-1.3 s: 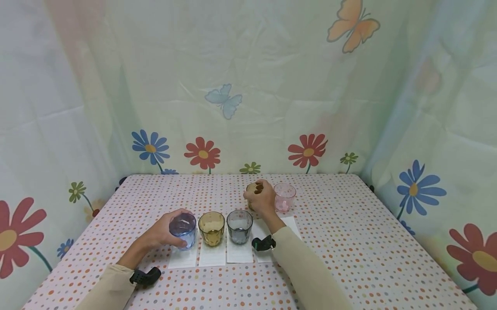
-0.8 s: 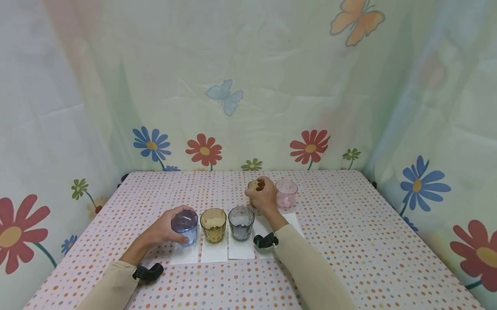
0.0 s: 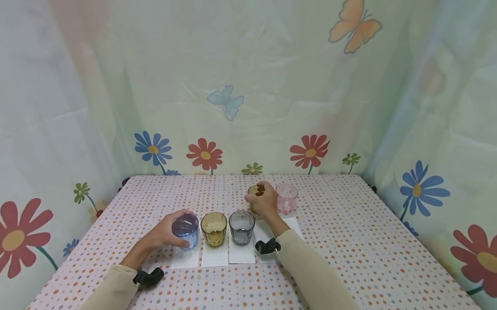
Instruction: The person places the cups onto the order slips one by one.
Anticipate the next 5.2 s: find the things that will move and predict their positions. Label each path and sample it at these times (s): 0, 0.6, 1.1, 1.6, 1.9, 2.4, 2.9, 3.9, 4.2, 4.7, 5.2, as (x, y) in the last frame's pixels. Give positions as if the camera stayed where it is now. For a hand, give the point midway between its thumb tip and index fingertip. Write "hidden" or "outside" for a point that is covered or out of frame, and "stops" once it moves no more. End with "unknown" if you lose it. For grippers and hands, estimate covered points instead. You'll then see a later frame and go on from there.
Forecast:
amber glass cup: (257, 198) (256, 199) (258, 200) (261, 204) (265, 206) (267, 210) (267, 221) (268, 227) stops
right hand: (263, 190) (261, 193) (263, 193) (267, 195) (269, 196) (270, 201) (269, 211) (270, 221) (270, 222) (269, 223) (275, 204)

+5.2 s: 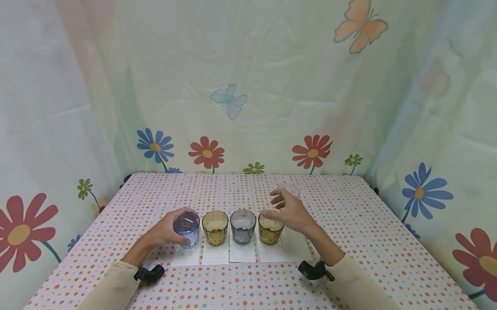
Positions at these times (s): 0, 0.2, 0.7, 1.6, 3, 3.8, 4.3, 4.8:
right hand: (276, 204) (280, 196) (283, 191) (288, 186) (291, 182) (287, 187) stops

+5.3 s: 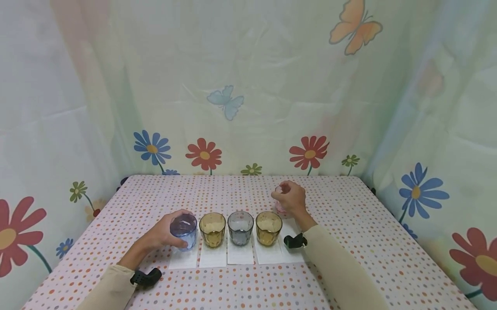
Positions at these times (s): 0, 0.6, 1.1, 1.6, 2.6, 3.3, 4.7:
pink glass cup: (283, 200) (284, 199) (287, 201) (288, 204) (293, 214) (293, 224) (293, 228)
right hand: (287, 190) (288, 190) (290, 192) (291, 194) (294, 204) (292, 214) (293, 221)

